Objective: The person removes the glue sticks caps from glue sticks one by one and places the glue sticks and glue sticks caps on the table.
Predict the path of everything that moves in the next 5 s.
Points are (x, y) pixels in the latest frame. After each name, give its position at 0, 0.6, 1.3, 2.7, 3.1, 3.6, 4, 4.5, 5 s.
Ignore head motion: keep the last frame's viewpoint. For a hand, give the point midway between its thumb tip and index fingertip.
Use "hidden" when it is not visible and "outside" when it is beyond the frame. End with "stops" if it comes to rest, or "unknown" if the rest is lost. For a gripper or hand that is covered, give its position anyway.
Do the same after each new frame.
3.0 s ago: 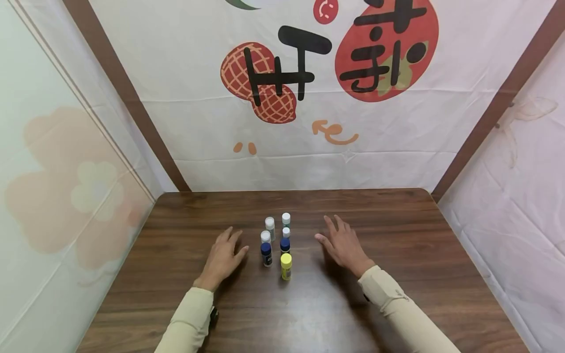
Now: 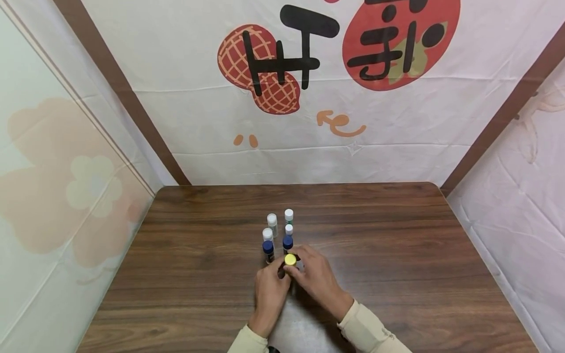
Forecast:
yellow glue stick: hidden hidden hidden (252, 258) (249, 251) (249, 240) (250, 236) (249, 231) (250, 229)
yellow cap: (290, 260) (292, 261) (293, 265) (329, 249) (333, 247) (333, 240) (332, 236) (330, 231) (330, 231)
left hand: (278, 263) (279, 263) (280, 265) (243, 253) (240, 245) (240, 236) (241, 231) (241, 226) (241, 223)
right hand: (275, 259) (276, 261) (277, 266) (313, 249) (317, 246) (319, 239) (318, 235) (316, 231) (317, 230)

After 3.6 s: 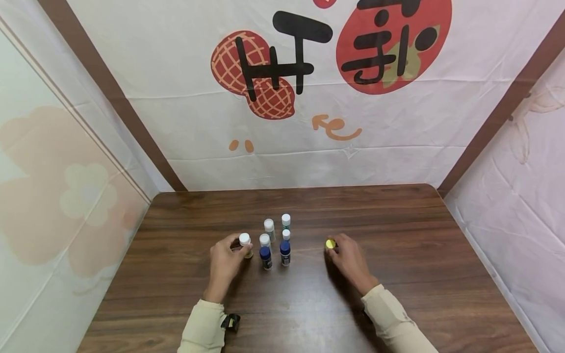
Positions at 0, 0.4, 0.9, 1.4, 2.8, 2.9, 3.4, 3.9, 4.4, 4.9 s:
yellow glue stick: (246, 246) (247, 241) (246, 237) stops
left hand: (237, 241) (237, 237) (237, 232) (238, 229) (236, 229) (237, 229) (224, 231) (235, 248) (252, 256) (254, 257)
right hand: (316, 243) (316, 239) (314, 235) (315, 234) (314, 238) (314, 238) (311, 229) (290, 233) (272, 242) (260, 248)

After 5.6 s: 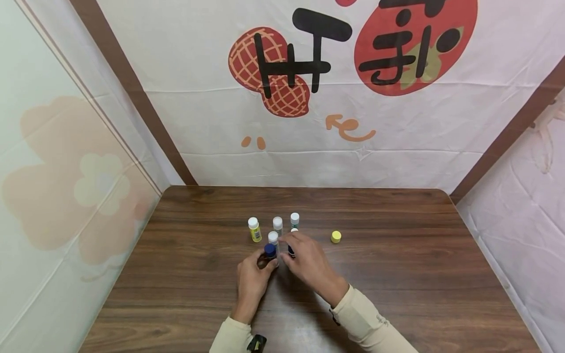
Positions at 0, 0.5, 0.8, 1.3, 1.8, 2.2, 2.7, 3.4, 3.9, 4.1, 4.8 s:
dark blue glue stick: (271, 259) (271, 256) (271, 258) (273, 259) (273, 259) (272, 258) (272, 257) (259, 253) (249, 249) (249, 248) (251, 244)
dark blue cap: (270, 250) (270, 246) (271, 247) (275, 247) (280, 250) (283, 249) (308, 239) (325, 238) (341, 238) (345, 237) (343, 243)
left hand: (263, 255) (264, 251) (265, 253) (268, 256) (272, 258) (273, 259) (264, 259) (252, 254) (242, 249) (241, 248) (241, 243)
right hand: (268, 246) (264, 245) (262, 246) (261, 246) (265, 250) (267, 248) (292, 239) (310, 237) (325, 237) (330, 237) (329, 243)

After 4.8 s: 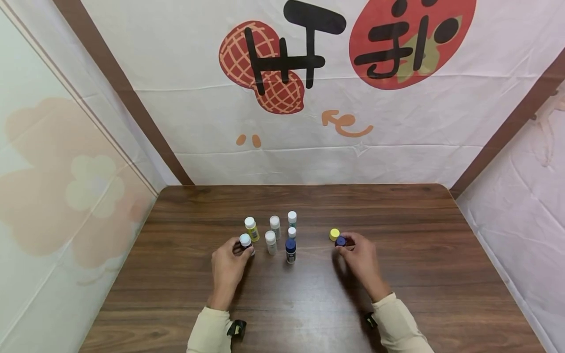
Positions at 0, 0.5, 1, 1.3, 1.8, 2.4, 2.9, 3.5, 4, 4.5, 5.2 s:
left hand: (238, 244) (241, 242) (242, 243) (242, 243) (242, 244) (241, 245) (241, 245) (241, 245) (237, 248) (248, 257) (271, 258)

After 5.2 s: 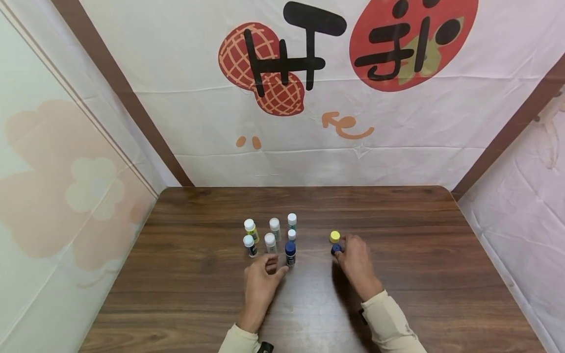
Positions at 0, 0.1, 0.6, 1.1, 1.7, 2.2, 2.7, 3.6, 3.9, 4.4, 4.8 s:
dark blue glue stick: (290, 258) (290, 258) (290, 258) (291, 258) (289, 258) hidden hidden hidden hidden (282, 258) (276, 258)
dark blue cap: (290, 247) (290, 247) (290, 247) (291, 247) (290, 247) (290, 248) (291, 248) (292, 250) (292, 250) (299, 245) (305, 246)
left hand: (270, 261) (273, 260) (279, 257) (280, 254) (280, 253) (279, 254) (279, 254) (280, 258) (280, 259) (272, 259) (267, 259)
right hand: (327, 245) (325, 244) (299, 247) (286, 248) (278, 247) (275, 247) (275, 248) (276, 250) (276, 251) (283, 245) (288, 246)

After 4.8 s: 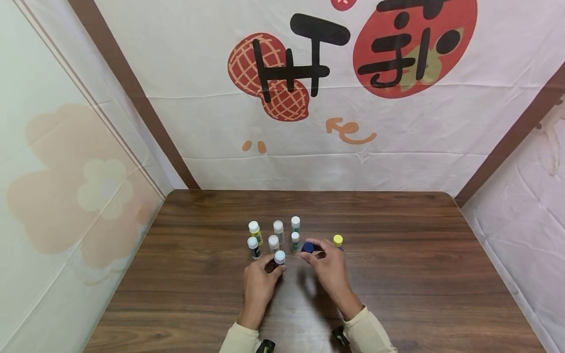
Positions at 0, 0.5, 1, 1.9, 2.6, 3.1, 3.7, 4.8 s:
dark blue glue stick: (280, 260) (272, 259) (266, 258) (257, 260) stops
dark blue cap: (308, 248) (319, 248) (332, 251) (348, 262) (342, 264) stops
left hand: (271, 260) (264, 259) (258, 259) (248, 258) (246, 258) (246, 258) (245, 259) (234, 256)
right hand: (292, 247) (304, 247) (317, 250) (334, 260) (329, 267) stops

